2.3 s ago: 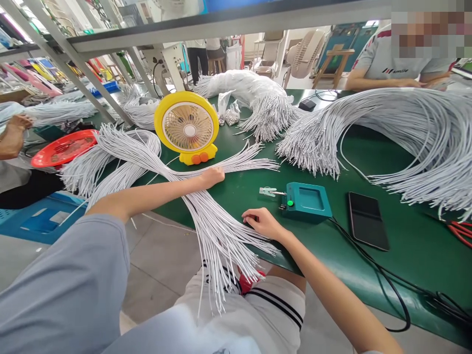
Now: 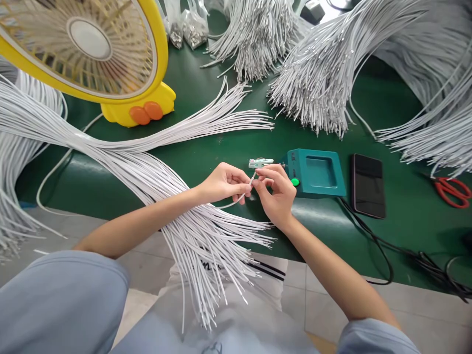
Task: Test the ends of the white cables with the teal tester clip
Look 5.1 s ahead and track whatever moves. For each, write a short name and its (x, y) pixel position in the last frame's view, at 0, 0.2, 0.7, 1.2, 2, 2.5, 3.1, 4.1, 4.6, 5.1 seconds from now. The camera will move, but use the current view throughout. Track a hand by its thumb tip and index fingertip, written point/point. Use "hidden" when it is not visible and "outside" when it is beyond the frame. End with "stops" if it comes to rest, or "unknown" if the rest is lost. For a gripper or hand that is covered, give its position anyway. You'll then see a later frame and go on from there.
white cable: (239, 199) (239, 198) (238, 200) (237, 199) (235, 200) (236, 202) (237, 201) (252, 202) (239, 197) (228, 192)
right hand: (255, 180)/(254, 173) (254, 180)/(255, 175) (258, 175)/(256, 180) (262, 177)/(259, 180) (259, 181)/(259, 183) (254, 182)/(254, 176) (257, 180)/(254, 178) (263, 179)/(253, 180) unknown

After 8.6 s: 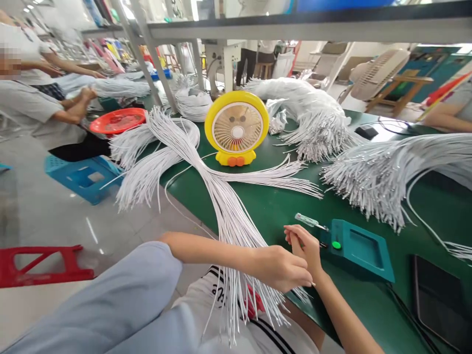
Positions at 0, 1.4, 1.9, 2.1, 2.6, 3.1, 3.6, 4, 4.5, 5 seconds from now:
white cable: (299, 278) (235, 174) hidden hidden hidden hidden hidden hidden hidden hidden
white cable: hidden hidden (282, 231) (287, 230) (296, 228) (289, 232) (283, 233) (281, 232) (284, 236) (282, 236)
left hand: (306, 285)/(304, 281) (241, 177)/(236, 177) (276, 240)/(282, 237) (293, 256)/(297, 255) (300, 230)/(299, 233) (301, 234)/(301, 241) (299, 230)/(301, 239) (301, 226)/(300, 232) (300, 234)/(294, 236) (299, 236)/(291, 234)
right hand: (291, 230)/(283, 229) (267, 243)/(262, 243) unknown

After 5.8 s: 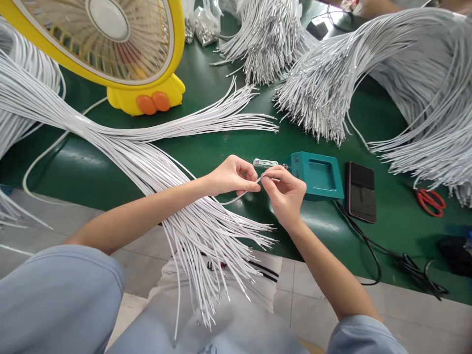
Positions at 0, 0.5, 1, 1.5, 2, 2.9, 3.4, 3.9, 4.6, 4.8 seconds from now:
white cable: (242, 195) (243, 193) (244, 196) (247, 195) (245, 193) (246, 193) (242, 193) (248, 186) (242, 194) (241, 195)
left hand: (265, 191)/(254, 186) (267, 181)/(257, 184) (268, 190)/(259, 190) (266, 188)/(261, 190) (267, 182)/(259, 186) (267, 180)/(261, 183) (268, 183)/(261, 186) (260, 182)/(263, 176) (265, 180)/(256, 181) (264, 183)/(258, 185)
right hand: (262, 178)/(262, 178) (271, 177)/(267, 171) (262, 178)/(263, 182) (264, 178)/(264, 181) (268, 177)/(265, 171) (274, 179)/(264, 172) (266, 175)/(264, 181) unknown

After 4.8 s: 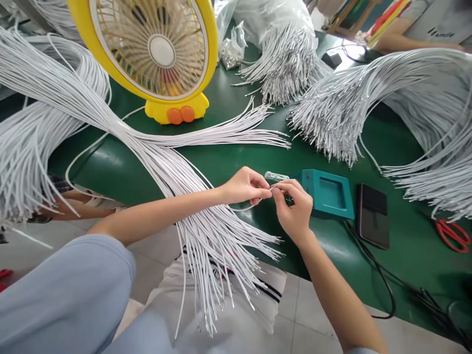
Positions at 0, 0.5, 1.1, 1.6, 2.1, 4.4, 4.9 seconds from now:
left hand: (276, 195)/(269, 197) (264, 185)/(265, 191) (278, 196)/(271, 200) (263, 183)/(270, 177) (261, 184)/(266, 176) unknown
right hand: (275, 189)/(273, 194) (273, 192)/(277, 200) (275, 190)/(271, 193) (285, 186)/(283, 181) (282, 183)/(283, 184) unknown

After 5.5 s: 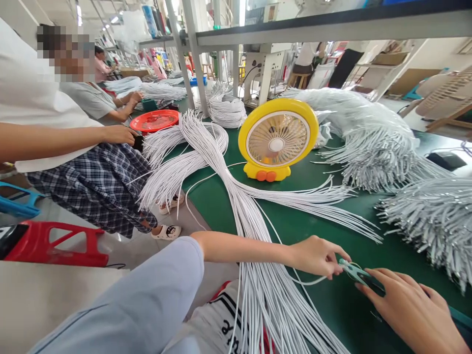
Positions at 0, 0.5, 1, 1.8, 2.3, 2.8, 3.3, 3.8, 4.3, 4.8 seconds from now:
white cable: (317, 281) (317, 286) (312, 283) (333, 292) (341, 304) (334, 277) (305, 213) hidden hidden hidden
white cable: hidden hidden hidden hidden hidden hidden hidden outside (353, 289) (350, 288)
left hand: (343, 273)/(352, 263) (339, 276)/(343, 272) (332, 272)/(337, 268) (380, 303)/(361, 293) (382, 330)/(344, 320) (362, 309)/(355, 302) (306, 219)/(309, 222) outside (380, 300)/(361, 298) (375, 306)/(358, 296)
right hand: (359, 283)/(361, 278) (362, 288)/(361, 296) (358, 288)/(362, 294) (390, 305)/(378, 288) (384, 304)/(369, 291) (312, 311)/(298, 300) (312, 310)/(296, 301) (337, 290)/(330, 283) (381, 298)/(377, 290) (371, 294)/(366, 292)

